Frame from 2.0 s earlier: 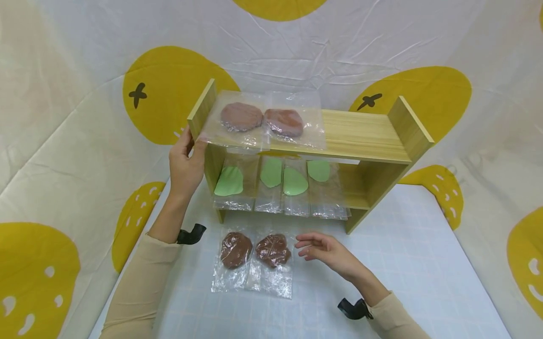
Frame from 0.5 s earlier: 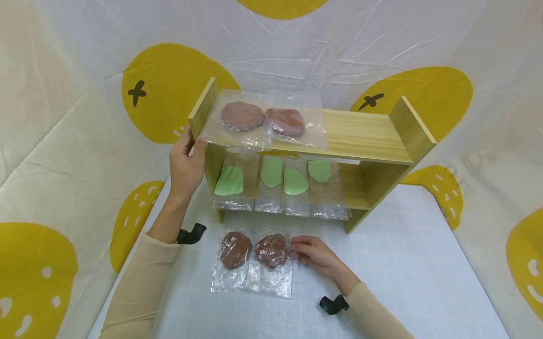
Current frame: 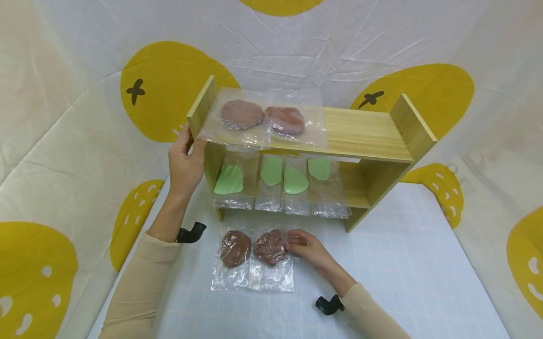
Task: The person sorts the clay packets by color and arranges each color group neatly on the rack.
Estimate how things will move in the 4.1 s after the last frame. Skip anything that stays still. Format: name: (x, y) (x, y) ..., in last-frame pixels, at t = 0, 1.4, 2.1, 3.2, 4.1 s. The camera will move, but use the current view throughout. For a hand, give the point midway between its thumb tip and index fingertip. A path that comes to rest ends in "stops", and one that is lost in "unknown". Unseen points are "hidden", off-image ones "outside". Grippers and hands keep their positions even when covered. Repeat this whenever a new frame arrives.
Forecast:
brown clay in clear plastic packet: (271, 257) (273, 256) (276, 263) (307, 243) (347, 151)
right hand: (286, 243) (284, 243) (287, 246) (324, 222) (378, 130)

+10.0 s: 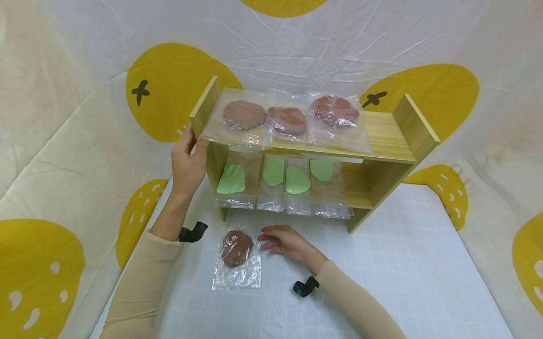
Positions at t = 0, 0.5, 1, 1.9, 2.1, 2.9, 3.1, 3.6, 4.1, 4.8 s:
brown clay in clear plastic packet: (238, 257) (238, 257) (235, 258) (243, 252) (243, 252) (251, 257) (252, 259) (257, 260) (261, 263) (282, 239)
right hand: (263, 233) (256, 234) (252, 240) (252, 243) (250, 246) (260, 248) (261, 248) (267, 247) (270, 252) (298, 228)

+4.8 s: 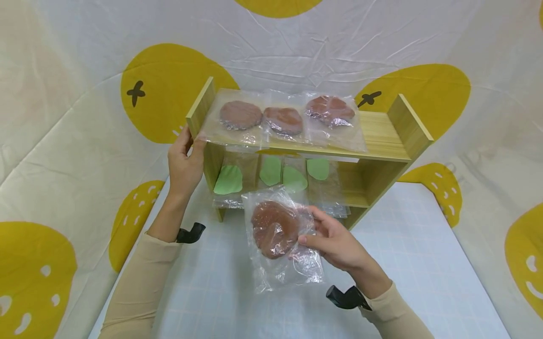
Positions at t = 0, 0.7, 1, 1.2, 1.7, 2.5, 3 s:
brown clay in clear plastic packet: (280, 238) (335, 179) (366, 137) (385, 115) (401, 91) (384, 111) (385, 115)
right hand: (295, 227) (358, 167) (392, 129) (413, 105) (425, 81) (410, 90) (419, 90)

